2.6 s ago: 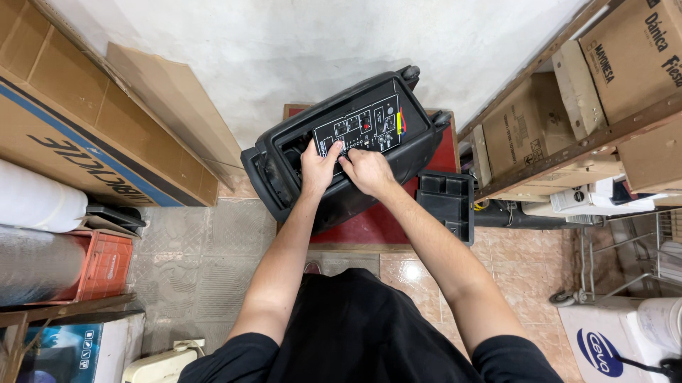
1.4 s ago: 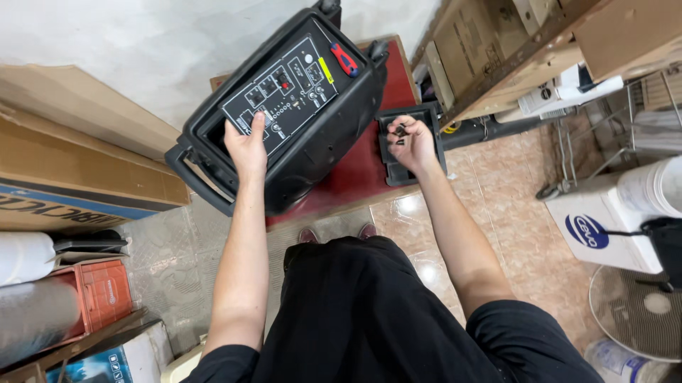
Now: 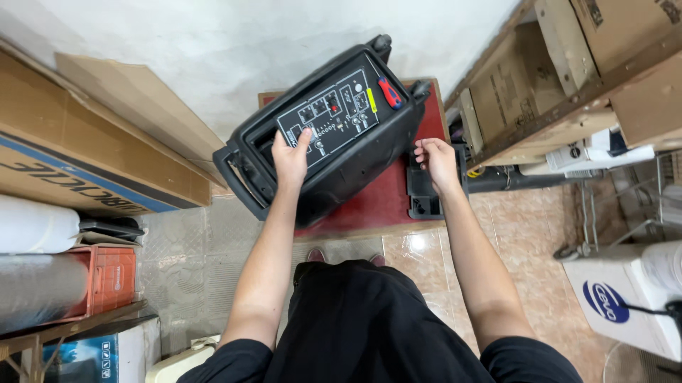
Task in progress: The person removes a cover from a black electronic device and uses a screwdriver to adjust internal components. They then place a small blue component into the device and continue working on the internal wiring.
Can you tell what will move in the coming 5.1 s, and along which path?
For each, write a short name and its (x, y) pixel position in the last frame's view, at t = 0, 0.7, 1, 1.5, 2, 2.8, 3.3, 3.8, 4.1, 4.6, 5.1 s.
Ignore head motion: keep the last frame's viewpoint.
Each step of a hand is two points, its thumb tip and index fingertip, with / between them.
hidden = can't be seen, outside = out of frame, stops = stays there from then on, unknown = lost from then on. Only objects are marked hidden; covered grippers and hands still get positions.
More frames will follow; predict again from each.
black control panel with circuit board: (328, 116) (330, 119) (330, 120) (335, 111) (369, 103) (393, 88) stops
red and blue screwdriver: (387, 89) (388, 88) (404, 74) (412, 78) (422, 75) (433, 65) (426, 108) stops
left hand: (307, 128)/(299, 127) (311, 125)/(302, 123) (312, 127)/(304, 125) (318, 120)/(310, 117) (344, 126)/(342, 111) (381, 101)/(373, 75) (385, 94)/(373, 82) (386, 95)/(375, 81) (385, 95)/(377, 79) (380, 91)/(375, 81) (389, 98)/(381, 77)
right hand: (424, 141)/(417, 143) (390, 102)/(398, 87) (408, 91)/(410, 87) (426, 93)/(420, 85) (417, 88)/(424, 76) (431, 78)/(436, 71) (431, 112)/(425, 112) (432, 115)/(424, 119) (436, 111)/(427, 119) (432, 120)/(435, 105) (431, 109)/(422, 112)

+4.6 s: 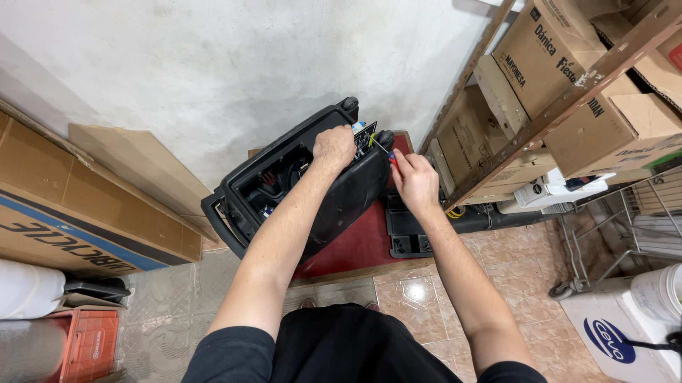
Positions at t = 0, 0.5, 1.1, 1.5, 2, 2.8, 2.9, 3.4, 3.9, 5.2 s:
right hand: (393, 164)/(394, 151) (392, 155)/(385, 158) (394, 160)/(393, 157) (390, 163)/(389, 150) (413, 148)/(401, 159) (398, 160)/(403, 153) (399, 165)/(402, 158) (397, 165)/(400, 155) (404, 157)/(407, 156) (399, 166)/(398, 158)

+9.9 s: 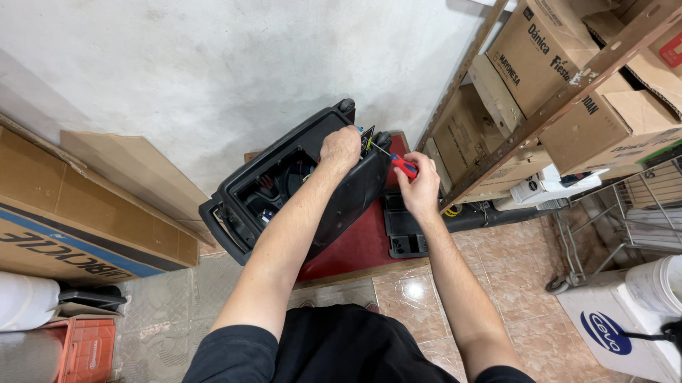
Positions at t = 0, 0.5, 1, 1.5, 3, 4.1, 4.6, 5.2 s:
red and blue screwdriver: (395, 160) (395, 161) (394, 162) (396, 160) (398, 151) (379, 136) stops
right hand: (395, 168)/(406, 156) (395, 170)/(405, 155) (392, 168)/(400, 157) (394, 168)/(404, 153) (380, 152)/(383, 154) (362, 137)/(364, 138) stops

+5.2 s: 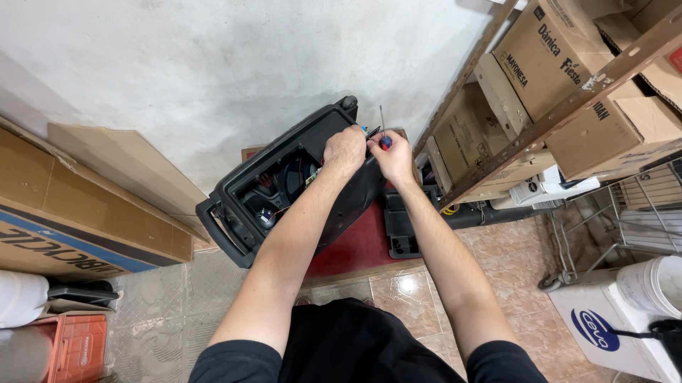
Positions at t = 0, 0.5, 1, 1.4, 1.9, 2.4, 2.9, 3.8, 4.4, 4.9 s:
red and blue screwdriver: (385, 137) (419, 183) (435, 235) (424, 233) (431, 224) (419, 222) (414, 200) (389, 169) (387, 168) (386, 163)
right hand: (370, 143)/(373, 139) (405, 189)/(406, 185) (425, 240)/(428, 243) (414, 235)/(417, 242) (420, 226)/(423, 231) (409, 224)/(412, 229) (403, 200)/(405, 207) (389, 173)/(383, 159) (390, 165)/(381, 158) (387, 174)/(378, 157)

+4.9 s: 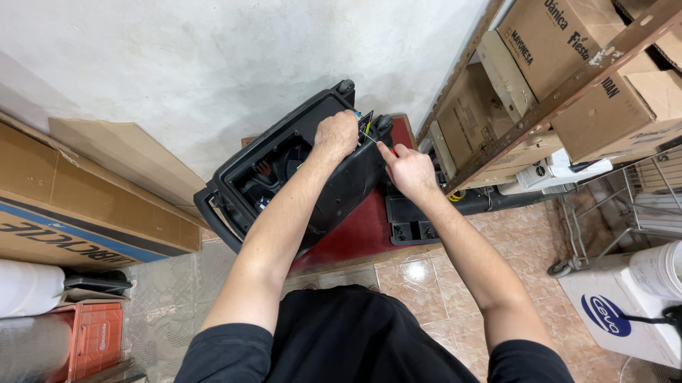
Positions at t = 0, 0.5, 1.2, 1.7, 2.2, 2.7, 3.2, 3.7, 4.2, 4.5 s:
right hand: (389, 162)/(379, 144) (406, 145)/(393, 154) (401, 156)/(403, 151) (394, 161)/(390, 154) (404, 150)/(403, 150) (403, 156)/(402, 150) (395, 158)/(392, 148) (393, 159)/(392, 147) (396, 158)/(396, 149) (405, 149)/(397, 159)

